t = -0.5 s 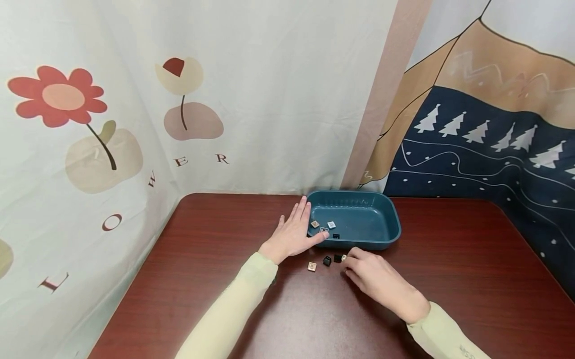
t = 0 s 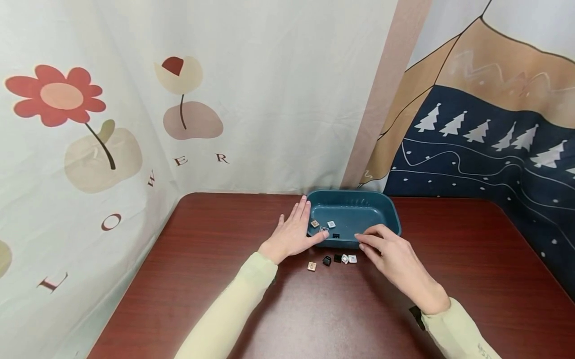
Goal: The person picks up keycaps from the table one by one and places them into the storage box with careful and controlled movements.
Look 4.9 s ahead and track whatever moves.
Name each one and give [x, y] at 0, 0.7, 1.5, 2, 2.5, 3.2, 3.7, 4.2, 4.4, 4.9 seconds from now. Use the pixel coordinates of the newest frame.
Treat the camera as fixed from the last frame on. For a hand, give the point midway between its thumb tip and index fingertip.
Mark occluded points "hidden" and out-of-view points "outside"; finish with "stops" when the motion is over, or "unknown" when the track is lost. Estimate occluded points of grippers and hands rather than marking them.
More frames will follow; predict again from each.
red keycap: hidden [368, 223] [364, 220] [359, 226] [354, 233] stops
right hand: [351, 244] [355, 224] [351, 219] [348, 219] [348, 220] [345, 250] [340, 266] [339, 265] [339, 264] [344, 269]

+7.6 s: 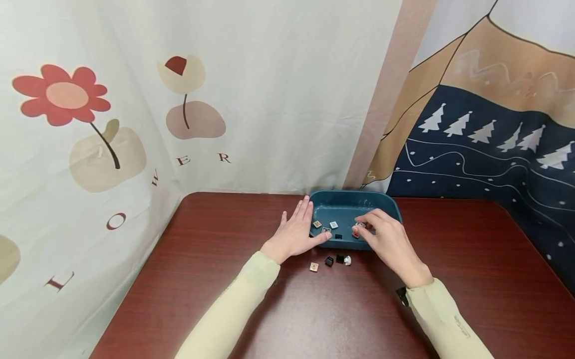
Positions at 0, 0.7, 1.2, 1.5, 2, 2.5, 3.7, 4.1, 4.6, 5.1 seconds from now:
right hand: [348, 227] [341, 219] [338, 222] [338, 222] [342, 218] [345, 223] [334, 261] [333, 264] [336, 264] [340, 267]

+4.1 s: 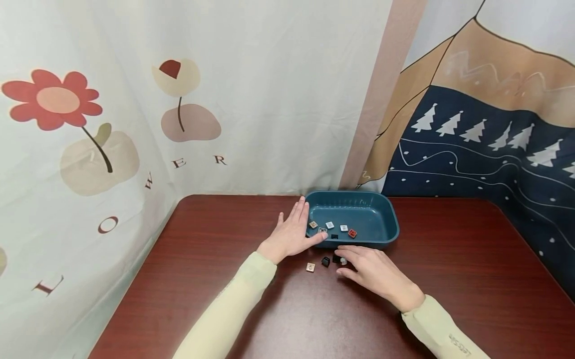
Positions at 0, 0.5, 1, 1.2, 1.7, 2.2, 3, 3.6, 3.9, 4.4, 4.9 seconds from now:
off-white keycap: [343, 260] [343, 261] [345, 263] [345, 263] [349, 260] [357, 247] [365, 231] [364, 224] [361, 224] [360, 227] [360, 229]
right hand: [330, 264] [332, 265] [336, 267] [337, 267] [340, 264] [348, 252] [356, 234] [356, 224] stops

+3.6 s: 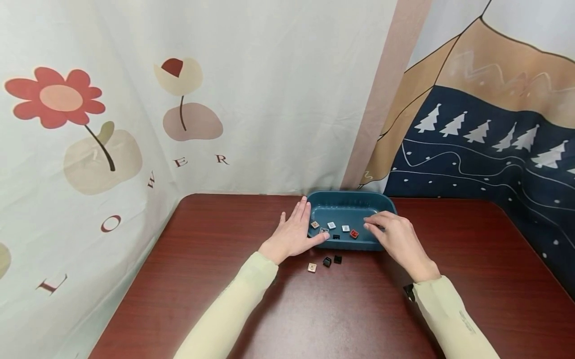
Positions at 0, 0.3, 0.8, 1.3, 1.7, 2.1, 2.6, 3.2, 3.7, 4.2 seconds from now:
right hand: [358, 225] [356, 225] [354, 225] [354, 226] [354, 219] [351, 220] [343, 237] [334, 259] [327, 269] [323, 268]

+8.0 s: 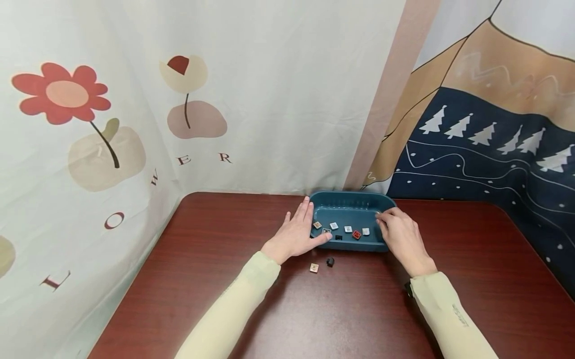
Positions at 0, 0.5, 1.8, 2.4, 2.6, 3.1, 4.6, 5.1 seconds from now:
black keycap: [331, 262] [331, 262] [331, 262] [331, 262] [331, 262] [331, 262] [333, 268] [343, 264]
right hand: [370, 220] [369, 221] [349, 248] [338, 257] [335, 258] [322, 264] [326, 272] [335, 266]

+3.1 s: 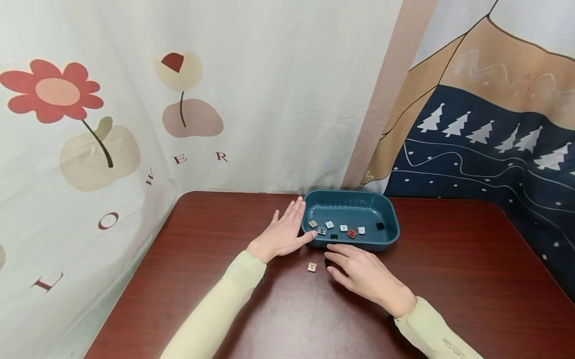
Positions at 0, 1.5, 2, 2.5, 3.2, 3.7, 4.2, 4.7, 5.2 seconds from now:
black keycap: [327, 262] [331, 267] [341, 264] [359, 252] [371, 228] [369, 222] [369, 226] hidden hidden
right hand: [320, 263] [323, 272] [332, 266] [349, 254] [362, 230] [360, 224] [361, 226] [357, 225] [331, 246]

